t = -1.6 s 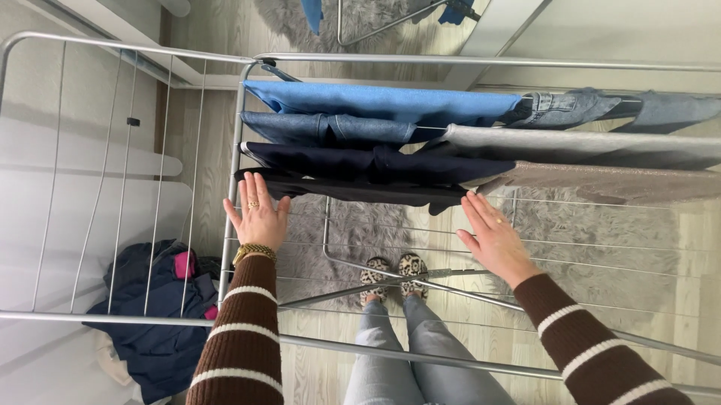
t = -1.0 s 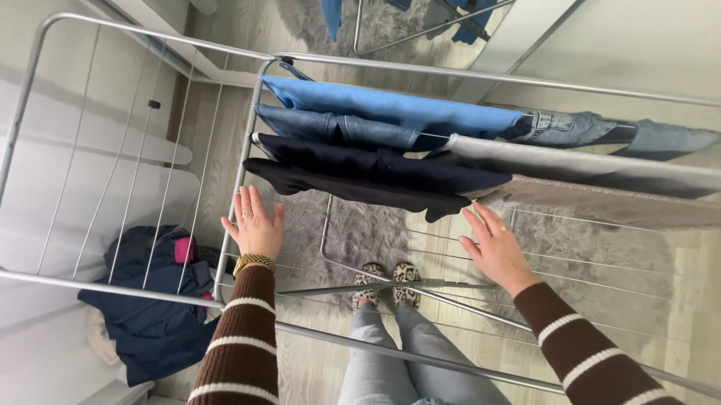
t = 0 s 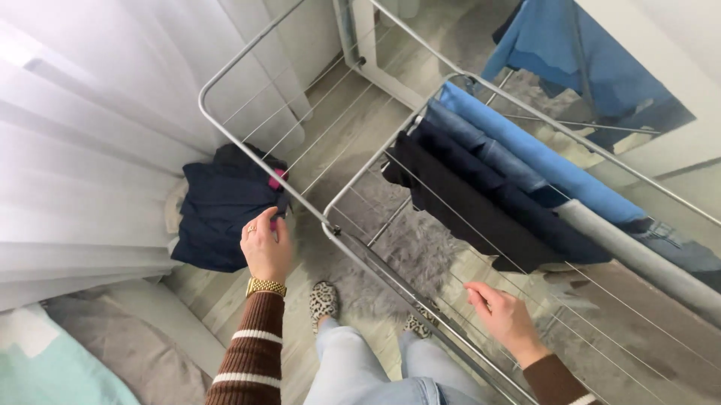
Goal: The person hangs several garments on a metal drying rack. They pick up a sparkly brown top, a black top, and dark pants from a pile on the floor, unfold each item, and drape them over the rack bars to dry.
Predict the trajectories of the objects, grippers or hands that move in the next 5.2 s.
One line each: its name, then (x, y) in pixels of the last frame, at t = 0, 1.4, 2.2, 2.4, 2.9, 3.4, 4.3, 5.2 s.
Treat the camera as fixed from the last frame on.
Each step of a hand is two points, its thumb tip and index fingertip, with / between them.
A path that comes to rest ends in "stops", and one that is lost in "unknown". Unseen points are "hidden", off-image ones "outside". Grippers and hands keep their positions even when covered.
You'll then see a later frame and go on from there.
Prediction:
navy pants with pink waistband: (222, 214) (227, 213) (199, 199) (200, 202) (197, 200) (209, 212) (286, 353) outside
left hand: (278, 220)/(274, 210) (243, 219)/(246, 223) (197, 219)/(227, 215) (185, 222)/(221, 218) (195, 215)/(214, 218) (224, 227)/(219, 232) (283, 333)/(312, 335) outside
right hand: (471, 297)/(466, 289) (301, 282)/(297, 279) (242, 244)/(239, 207) (239, 243)/(233, 213) (217, 232)/(209, 228) (209, 277)/(194, 273) (291, 295)/(288, 307) outside

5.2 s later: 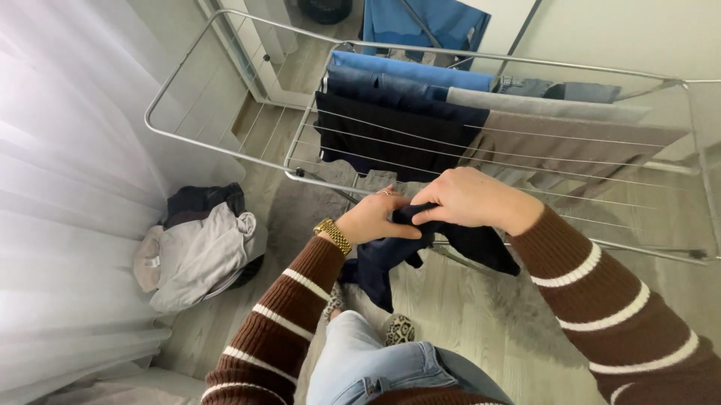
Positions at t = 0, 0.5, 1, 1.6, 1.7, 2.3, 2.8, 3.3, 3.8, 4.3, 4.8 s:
navy pants with pink waistband: (394, 247) (426, 224) (460, 202) (487, 194) (484, 199) (442, 219) (400, 261) (396, 230) (427, 235) (424, 213) (408, 204)
left hand: (421, 239)/(417, 219) (381, 240)/(378, 221) (343, 223)/(350, 215) (326, 197)/(335, 191) (324, 196)/(334, 188) (354, 196)/(379, 174) (389, 209)/(411, 200) (405, 199)/(409, 187) (439, 189)/(435, 175) (446, 153)/(443, 151) (419, 139)/(420, 143)
right hand: (411, 217)/(417, 219) (475, 189)/(454, 176) (574, 132)/(560, 124) (680, 144)/(676, 169) (679, 177)/(681, 166) (570, 248)/(569, 247) (437, 243)/(433, 221) (424, 206)/(426, 201) (429, 193)/(431, 187) (440, 205)/(440, 187) (447, 215)/(450, 201)

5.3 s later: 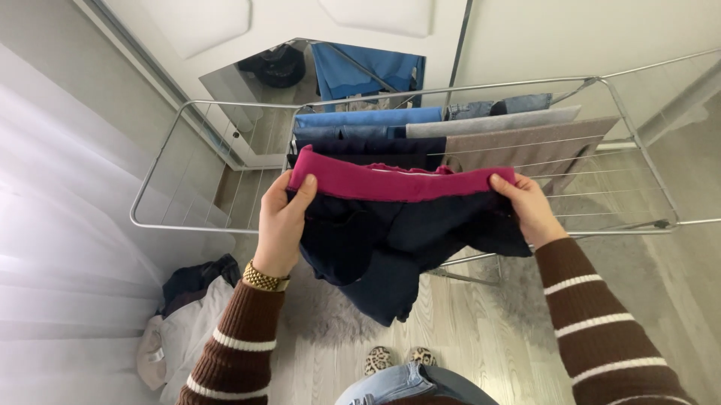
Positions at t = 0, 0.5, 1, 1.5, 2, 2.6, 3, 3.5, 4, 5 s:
navy pants with pink waistband: (400, 225) (421, 212) (413, 185) (410, 176) (396, 179) (441, 236) (498, 211) (538, 167) (526, 202) (527, 212)
left hand: (313, 176)/(315, 184) (313, 178)/(306, 179) (310, 133)/(315, 134) (300, 113)/(306, 110) (300, 112)/(304, 113) (352, 232)/(362, 220) (410, 192)/(423, 181) (459, 130)/(469, 115) (453, 169)/(455, 153) (458, 167)/(446, 163)
right hand: (486, 176)/(488, 178) (512, 137)/(518, 144) (514, 112)/(529, 122) (520, 100)/(509, 112) (510, 116)/(505, 111) (521, 248)/(516, 237) (602, 198)/(595, 182) (611, 104)/(608, 98) (564, 145)/(568, 135) (558, 149)/(569, 142)

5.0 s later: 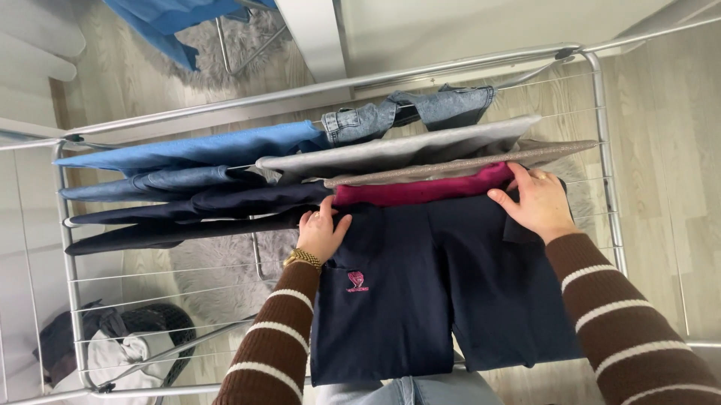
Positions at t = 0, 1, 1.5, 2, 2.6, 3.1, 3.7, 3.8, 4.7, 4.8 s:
navy pants with pink waistband: (445, 264) (447, 275) (447, 275) (446, 276) (445, 331) (447, 358) outside outside (519, 291) (526, 279)
left hand: (349, 217)/(334, 200) (262, 316)/(258, 317) (264, 382)/(262, 381) (342, 377)/(333, 352) outside outside outside outside outside outside
right hand: (491, 192)/(509, 168) (605, 233)/(587, 231) (576, 360)/(566, 366) (553, 358)/(553, 340) outside outside outside outside outside outside

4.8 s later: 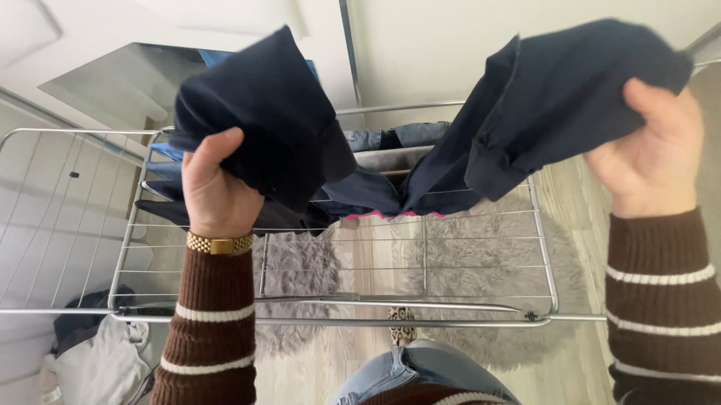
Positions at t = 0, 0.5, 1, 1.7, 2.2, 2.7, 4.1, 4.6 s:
navy pants with pink waistband: (417, 174) (415, 179) (407, 215) (407, 292) (407, 301) (402, 285) (404, 271) (404, 263)
left hand: (238, 133)/(224, 97) (290, 164)/(287, 143) (329, 235)/(330, 217) (349, 366)/(355, 329) outside/(346, 389) (337, 398)/(334, 397) (374, 379)/(380, 376) (433, 351)/(415, 339)
right hand: (626, 86)/(631, 46) (545, 134)/(537, 106) (508, 209)/(497, 194) (509, 331)/(500, 294) (499, 384)/(495, 349) (498, 385)/(495, 366) (507, 232)/(501, 230) (482, 209)/(483, 217)

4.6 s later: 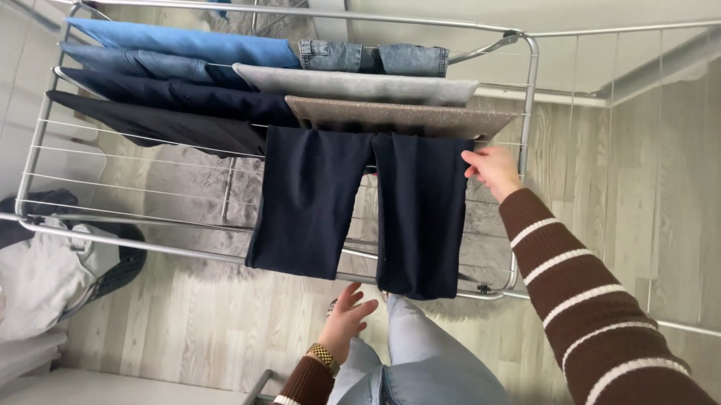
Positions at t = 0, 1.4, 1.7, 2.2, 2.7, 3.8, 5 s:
navy pants with pink waistband: (366, 202) (382, 205) (386, 205) (393, 208) (390, 204) (363, 191) (359, 182)
left hand: (375, 300)/(362, 284) (419, 305)/(413, 293) (424, 319)/(415, 308) (430, 325)/(435, 322) (408, 283)/(417, 273) (398, 194)/(406, 183) (417, 166)/(420, 181)
right hand: (464, 155)/(464, 164) (464, 155)/(456, 153) (432, 156)/(416, 156) (430, 155)/(414, 153) (428, 160)/(413, 159) (429, 163)/(419, 167) (450, 200)/(437, 166)

